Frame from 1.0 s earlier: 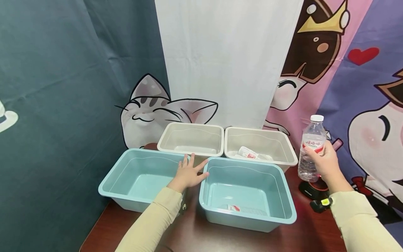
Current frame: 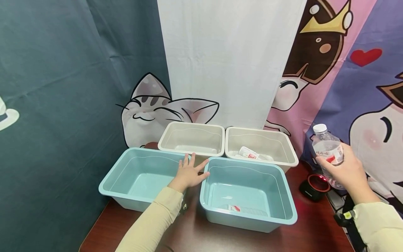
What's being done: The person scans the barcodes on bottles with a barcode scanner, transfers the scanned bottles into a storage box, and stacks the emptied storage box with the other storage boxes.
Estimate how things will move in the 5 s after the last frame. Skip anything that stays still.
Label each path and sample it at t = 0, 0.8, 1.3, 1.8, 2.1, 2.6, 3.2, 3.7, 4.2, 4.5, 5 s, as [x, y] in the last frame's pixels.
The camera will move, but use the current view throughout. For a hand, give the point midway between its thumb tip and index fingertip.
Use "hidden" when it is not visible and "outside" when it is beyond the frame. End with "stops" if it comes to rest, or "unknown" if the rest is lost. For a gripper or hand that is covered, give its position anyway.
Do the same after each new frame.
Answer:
clear plastic bottle with red-white label: [329, 156] [333, 159] [330, 165] [327, 172] [326, 176] [323, 181] [321, 185] [322, 189] [321, 191] [320, 193] [320, 195]
right hand: [330, 151] [332, 161] [329, 169] [327, 175] [327, 178] [325, 185] [323, 189] [325, 192] [323, 195] [321, 196] [320, 198]

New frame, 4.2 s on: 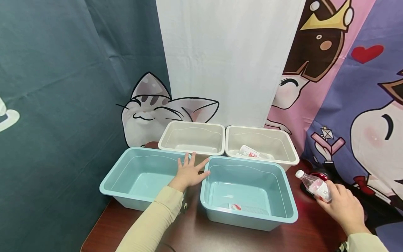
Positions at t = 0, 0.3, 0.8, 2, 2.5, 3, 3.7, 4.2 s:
clear plastic bottle with red-white label: [322, 190] [321, 191] [321, 194] [323, 198] [322, 196] [321, 195] [329, 192] [330, 180]
right hand: [324, 193] [322, 195] [321, 197] [320, 198] [319, 197] [318, 197] [327, 190] [328, 178]

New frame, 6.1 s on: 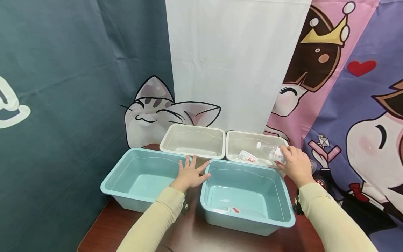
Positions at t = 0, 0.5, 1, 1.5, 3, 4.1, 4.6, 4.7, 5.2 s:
clear plastic bottle with red-white label: [284, 155] [274, 151] [267, 148] [265, 147] [260, 144] [238, 141] [228, 139] [226, 139] [216, 138]
right hand: [279, 155] [270, 152] [262, 148] [260, 147] [256, 144] [234, 141] [225, 140] [222, 139] [212, 138]

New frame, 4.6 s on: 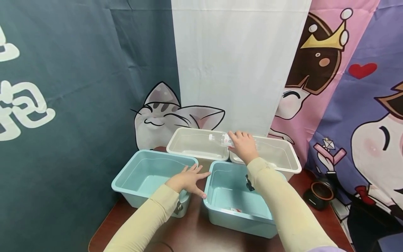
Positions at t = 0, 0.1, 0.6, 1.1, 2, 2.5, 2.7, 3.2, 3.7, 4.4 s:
clear plastic bottle with red-white label: [232, 141] [229, 141] [220, 140] [216, 140] [205, 143] [204, 145] [203, 146] [203, 151] hidden hidden
right hand: [228, 141] [226, 141] [216, 140] [211, 141] [202, 143] [199, 145] [199, 145] [200, 145] [210, 145] [226, 164]

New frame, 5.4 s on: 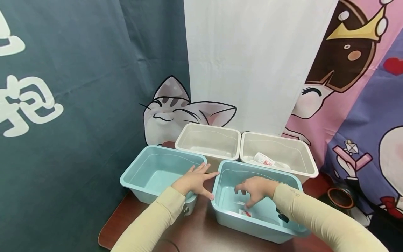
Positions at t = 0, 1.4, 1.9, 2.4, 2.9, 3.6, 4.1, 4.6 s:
clear plastic bottle with red-white label: [251, 216] [251, 214] [251, 209] [254, 203] [257, 200] [262, 189] [266, 184] [267, 177]
right hand: [240, 202] [244, 217] [246, 210] [249, 203] [252, 199] [258, 188] [261, 178] [262, 173]

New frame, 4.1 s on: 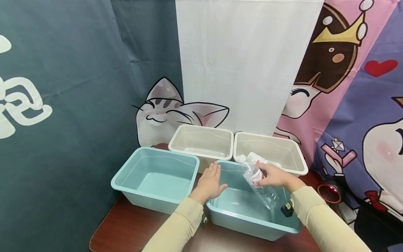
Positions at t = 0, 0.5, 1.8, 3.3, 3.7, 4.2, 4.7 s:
clear plastic bottle with red-white label: [258, 182] [259, 176] [264, 162] [270, 161] stops
right hand: [254, 177] [255, 172] [267, 154] [275, 152] [271, 153] [278, 154] [273, 152]

